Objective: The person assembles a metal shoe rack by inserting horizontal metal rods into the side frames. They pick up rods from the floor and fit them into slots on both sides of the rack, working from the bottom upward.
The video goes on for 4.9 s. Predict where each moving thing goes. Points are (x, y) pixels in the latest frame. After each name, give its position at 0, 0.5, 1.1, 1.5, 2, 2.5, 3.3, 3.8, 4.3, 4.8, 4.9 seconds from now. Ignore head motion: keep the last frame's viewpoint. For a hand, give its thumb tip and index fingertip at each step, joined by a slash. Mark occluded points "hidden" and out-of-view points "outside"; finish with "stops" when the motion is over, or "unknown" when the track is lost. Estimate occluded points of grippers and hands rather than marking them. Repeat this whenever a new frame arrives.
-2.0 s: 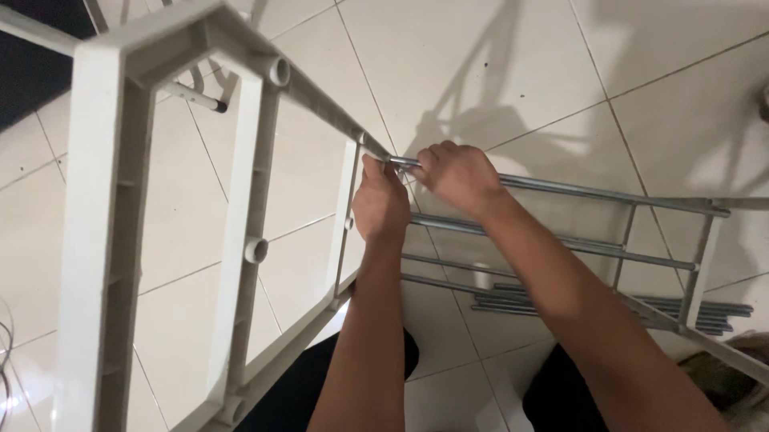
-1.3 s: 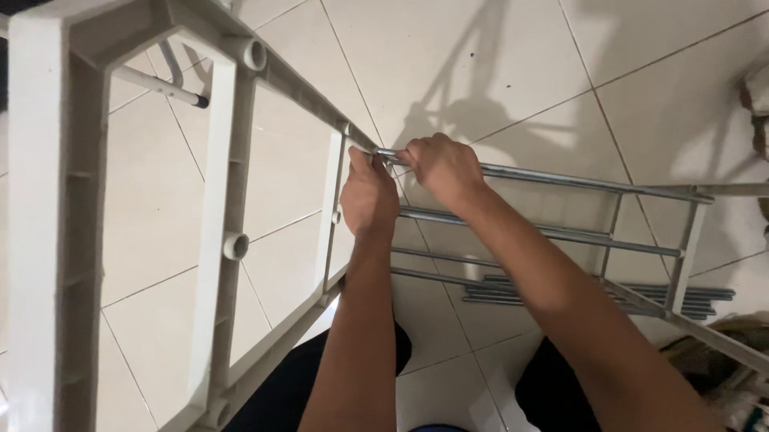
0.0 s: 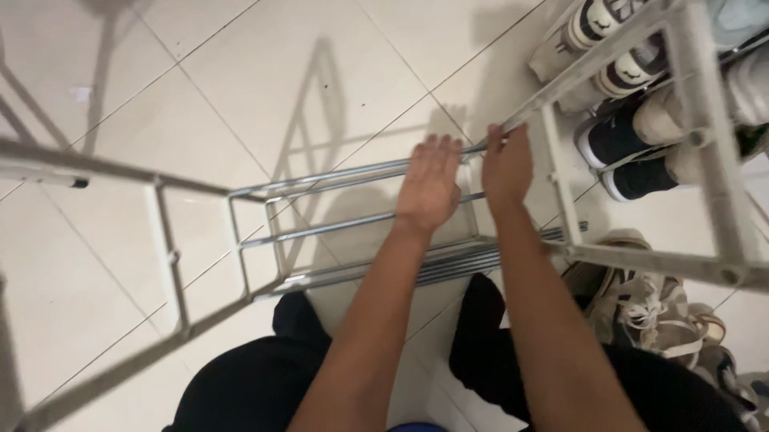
white-sided shoe rack frame: (373, 218) (376, 224) (375, 226) (376, 226) (373, 230) (371, 231) (372, 232) (378, 238) (377, 238) (372, 234) (372, 228)
metal rod: (361, 170) (361, 166) (357, 167) (356, 168) (351, 170) (343, 173) (340, 174) stops
left hand: (451, 184)/(454, 141) (475, 147)/(463, 149) (483, 149)/(457, 159) (483, 148)/(453, 161) (479, 145)/(457, 160) (476, 152)/(458, 161) (469, 154)/(458, 165) (463, 152)/(455, 152) (457, 157)/(459, 160) (421, 170)/(416, 145) (380, 180)/(363, 165)
right hand: (492, 125)/(504, 129) (487, 132)/(492, 136) (485, 130)/(491, 132) (486, 130)/(489, 133) (485, 128)/(488, 131) (484, 130)/(488, 131) (481, 132)/(485, 132) (472, 133)/(475, 142) (474, 139)/(472, 147) (455, 140)/(481, 144) (459, 139)/(482, 143)

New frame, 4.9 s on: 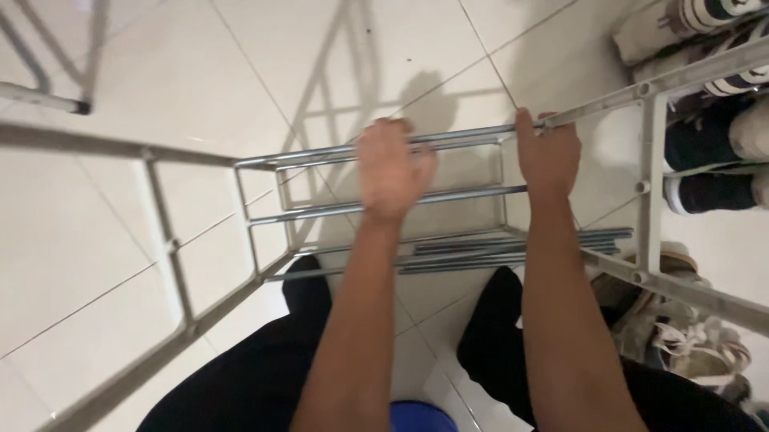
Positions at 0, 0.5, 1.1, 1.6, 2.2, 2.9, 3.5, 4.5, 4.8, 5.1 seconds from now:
white-sided shoe rack frame: (402, 202) (399, 203) (395, 202) (396, 199) (393, 197) (391, 200) (408, 184) (426, 190) stops
left hand: (423, 151)/(408, 131) (285, 143)/(231, 158) (310, 146)/(215, 159) (327, 141)/(222, 147) (339, 154)/(256, 135) (291, 145)/(200, 165) (295, 129)/(221, 128) (403, 271)/(402, 256) (401, 260)/(401, 247) (400, 273)/(398, 255)
right hand: (520, 113)/(544, 121) (525, 120)/(568, 122) (530, 120)/(547, 128) (507, 128)/(586, 123) (469, 138)/(514, 111) (463, 133)/(513, 127) (497, 116)/(550, 86) (496, 262)/(489, 240) (495, 255)/(489, 245) (497, 264)/(486, 251)

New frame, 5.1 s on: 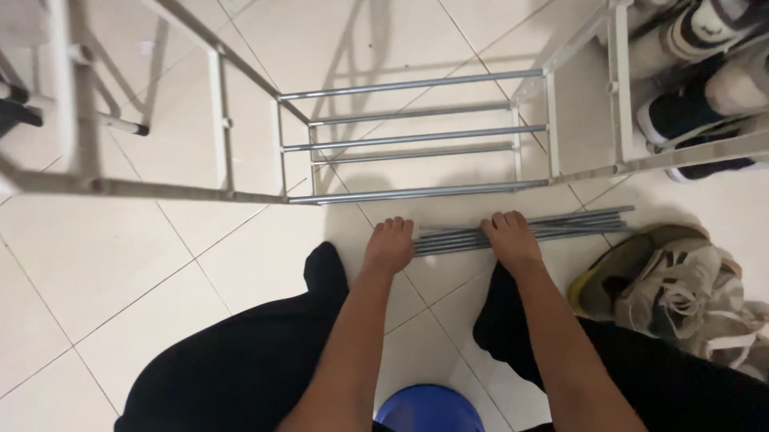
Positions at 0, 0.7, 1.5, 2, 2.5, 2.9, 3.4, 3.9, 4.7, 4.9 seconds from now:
white-sided shoe rack frame: (415, 138) (415, 138) (441, 149) (442, 144) stops
metal rod: (519, 221) (537, 262) (478, 217) (486, 201) (486, 195) (477, 202) (473, 206) (476, 202) (466, 204) (470, 196)
left hand: (408, 246)/(406, 231) (289, 229)/(245, 206) (297, 199)/(283, 198) (304, 203)/(285, 208) (304, 207)/(291, 217) (308, 210)/(288, 222) (305, 209)/(289, 217) (303, 203)/(288, 213) (299, 202)/(277, 206) (299, 198)/(280, 203)
right hand: (498, 236)/(488, 225) (435, 233)/(434, 211) (395, 217)/(393, 196) (384, 205)/(390, 194) (381, 199)/(393, 197) (363, 208)/(384, 203) (339, 207)/(359, 202) (330, 209)/(347, 199) (326, 197)/(346, 202) (321, 194)/(340, 189)

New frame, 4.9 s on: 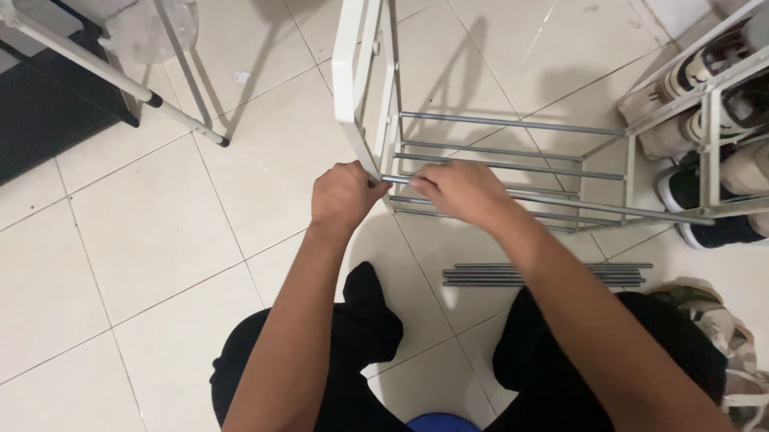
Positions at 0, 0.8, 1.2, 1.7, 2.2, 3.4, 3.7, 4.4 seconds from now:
metal rod: (544, 199) (553, 191) (549, 190) (552, 194) (547, 189) (549, 192) (554, 187) (558, 196)
left hand: (391, 188)/(371, 192) (397, 178)/(373, 180) (397, 176)/(376, 181) (396, 177)/(375, 186) (390, 172)/(374, 173) (396, 180)/(378, 180) (395, 177)/(377, 177) (397, 184)/(376, 185)
right hand: (415, 185)/(426, 186) (420, 181)/(429, 169) (422, 177)/(433, 179) (424, 171)/(430, 177) (416, 172)/(423, 170) (413, 170)/(419, 179) (414, 172)/(426, 173) (412, 177)/(421, 183)

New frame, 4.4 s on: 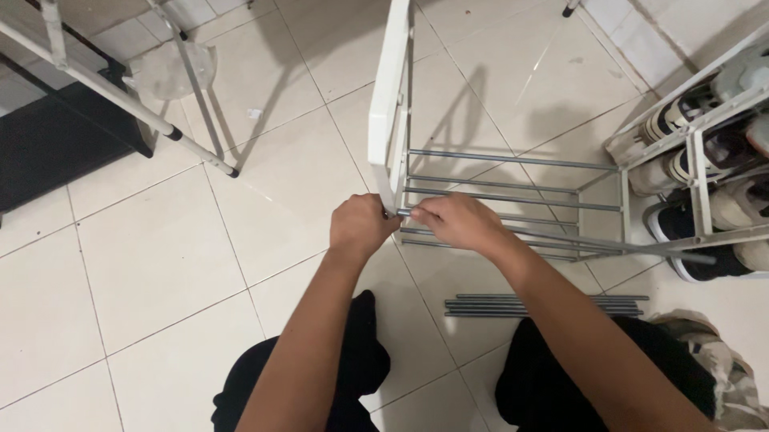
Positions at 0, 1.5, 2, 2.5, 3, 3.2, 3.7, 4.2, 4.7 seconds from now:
white-sided shoe rack frame: (514, 198) (517, 203) (505, 198) (505, 198) (481, 202) stops
metal rod: (553, 236) (551, 245) (554, 228) (563, 231) (528, 230) (528, 228) (515, 225) stops
left hand: (401, 221)/(381, 222) (403, 224)/(381, 223) (495, 261)/(482, 243) (627, 258)/(644, 229) (657, 259)/(650, 239) (661, 258)/(646, 246) (646, 257)/(640, 245) (643, 255)/(635, 246) (652, 254)/(632, 244)
right hand: (416, 216)/(424, 221) (410, 215)/(415, 222) (537, 232)/(550, 222) (701, 252)/(747, 231) (662, 250)/(674, 234) (666, 252)/(683, 238) (665, 253)/(684, 240) (662, 253)/(681, 242) (659, 249)/(677, 240)

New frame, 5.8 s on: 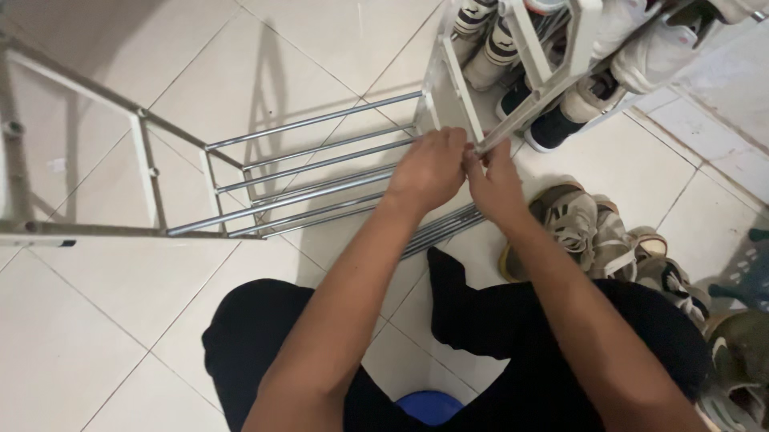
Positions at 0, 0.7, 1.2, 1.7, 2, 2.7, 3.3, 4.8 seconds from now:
white-sided shoe rack frame: (324, 162) (328, 170) (324, 165) (325, 163) (323, 144) stops
metal rod: hidden hidden hidden hidden hidden hidden (443, 218) (483, 198)
left hand: (462, 160)/(458, 145) (244, 209)/(151, 238) (256, 214)/(138, 243) (256, 209)/(143, 245) (279, 236)/(188, 226) (358, 265)/(357, 261) (360, 252)/(358, 248) (237, 212)/(199, 180)
right hand: (467, 150)/(479, 134) (437, 148)/(471, 140) (442, 142)/(469, 133) (445, 139)/(467, 127) (456, 132)/(474, 109) (453, 217)/(445, 213) (441, 221)/(434, 215) (415, 207)/(428, 195)

